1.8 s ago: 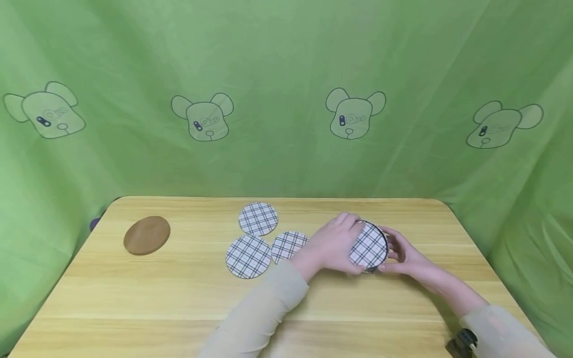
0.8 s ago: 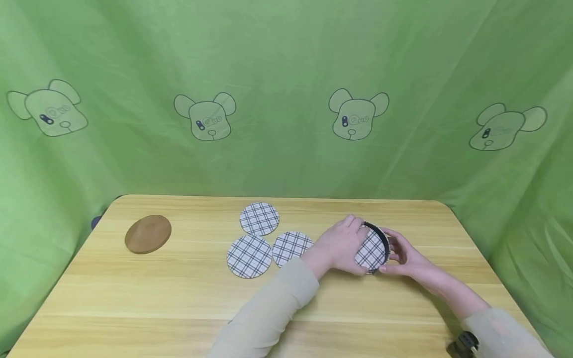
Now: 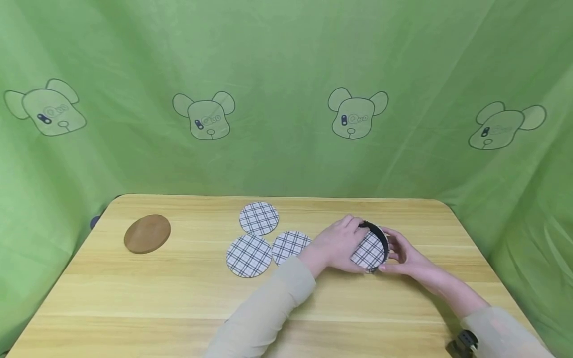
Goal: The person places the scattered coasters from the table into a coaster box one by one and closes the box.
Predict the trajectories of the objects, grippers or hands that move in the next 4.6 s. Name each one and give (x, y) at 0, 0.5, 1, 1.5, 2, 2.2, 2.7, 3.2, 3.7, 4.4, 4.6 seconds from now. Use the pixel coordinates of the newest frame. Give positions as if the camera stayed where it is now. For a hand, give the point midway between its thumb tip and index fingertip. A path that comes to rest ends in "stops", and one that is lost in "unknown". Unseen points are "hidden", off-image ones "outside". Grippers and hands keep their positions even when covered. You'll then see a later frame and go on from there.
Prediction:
left hand: (379, 248) (375, 248) (361, 247) (345, 245) (332, 246) (329, 249) (318, 252) (313, 250) stops

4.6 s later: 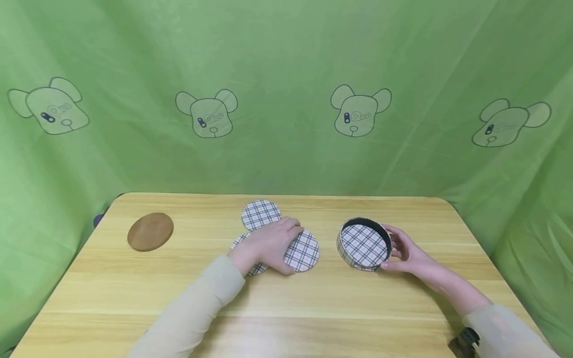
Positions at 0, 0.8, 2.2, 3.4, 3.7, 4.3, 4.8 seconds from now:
round plaid coaster: (298, 251) (305, 250) (348, 245) (366, 241) stops
left hand: (313, 247) (320, 247) (358, 242) (378, 239) stops

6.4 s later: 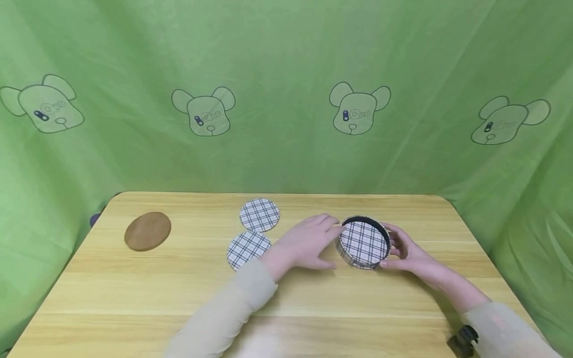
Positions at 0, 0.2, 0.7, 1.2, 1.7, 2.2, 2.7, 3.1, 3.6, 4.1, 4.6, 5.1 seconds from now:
round plaid coaster: (249, 252) (249, 252) (249, 252) (249, 252) (249, 252) (249, 252) (251, 253) (251, 253) (251, 257) (252, 259) (256, 255) (276, 250)
left hand: (354, 245) (349, 246) (328, 246) (306, 248) (293, 252) (282, 256) (274, 254) (272, 254) (272, 256) (273, 257) (277, 253) (297, 249)

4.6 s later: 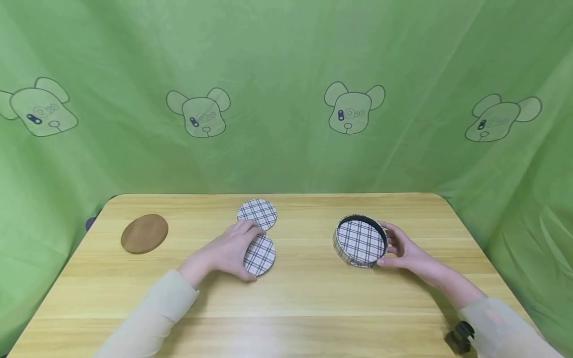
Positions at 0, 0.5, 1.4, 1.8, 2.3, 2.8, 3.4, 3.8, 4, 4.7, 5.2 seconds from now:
round plaid coaster: (253, 256) (274, 251) (317, 246) (336, 242) (357, 242) (363, 240) stops
left hand: (274, 253) (295, 249) (336, 245) (351, 241) (369, 240) (377, 236) (379, 239) (381, 239) (382, 239) (381, 238) (374, 228)

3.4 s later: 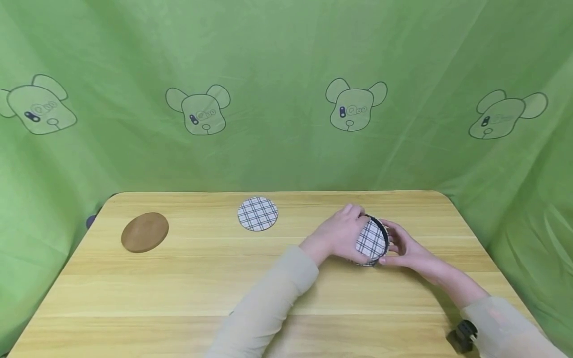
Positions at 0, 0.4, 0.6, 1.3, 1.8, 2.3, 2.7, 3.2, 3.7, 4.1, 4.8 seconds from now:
left hand: (381, 237) (383, 238) (383, 237) (383, 236) (376, 227) (360, 220) (344, 218) (326, 215) (314, 214) (304, 213) (290, 211)

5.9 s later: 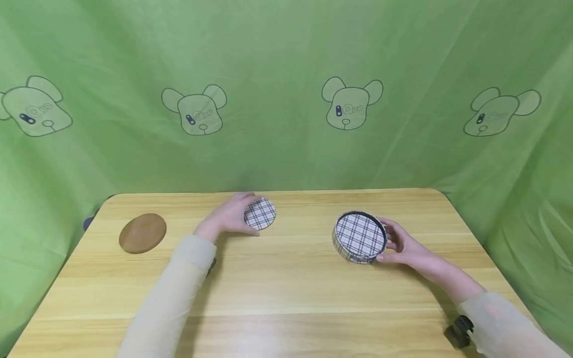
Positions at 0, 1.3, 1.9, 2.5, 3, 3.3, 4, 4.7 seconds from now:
round plaid coaster: (256, 214) (261, 213) (276, 216) (297, 221) (316, 221) (330, 224) (355, 230) (361, 233)
left hand: (274, 213) (279, 212) (294, 217) (315, 222) (333, 223) (347, 225) (368, 231) (375, 233)

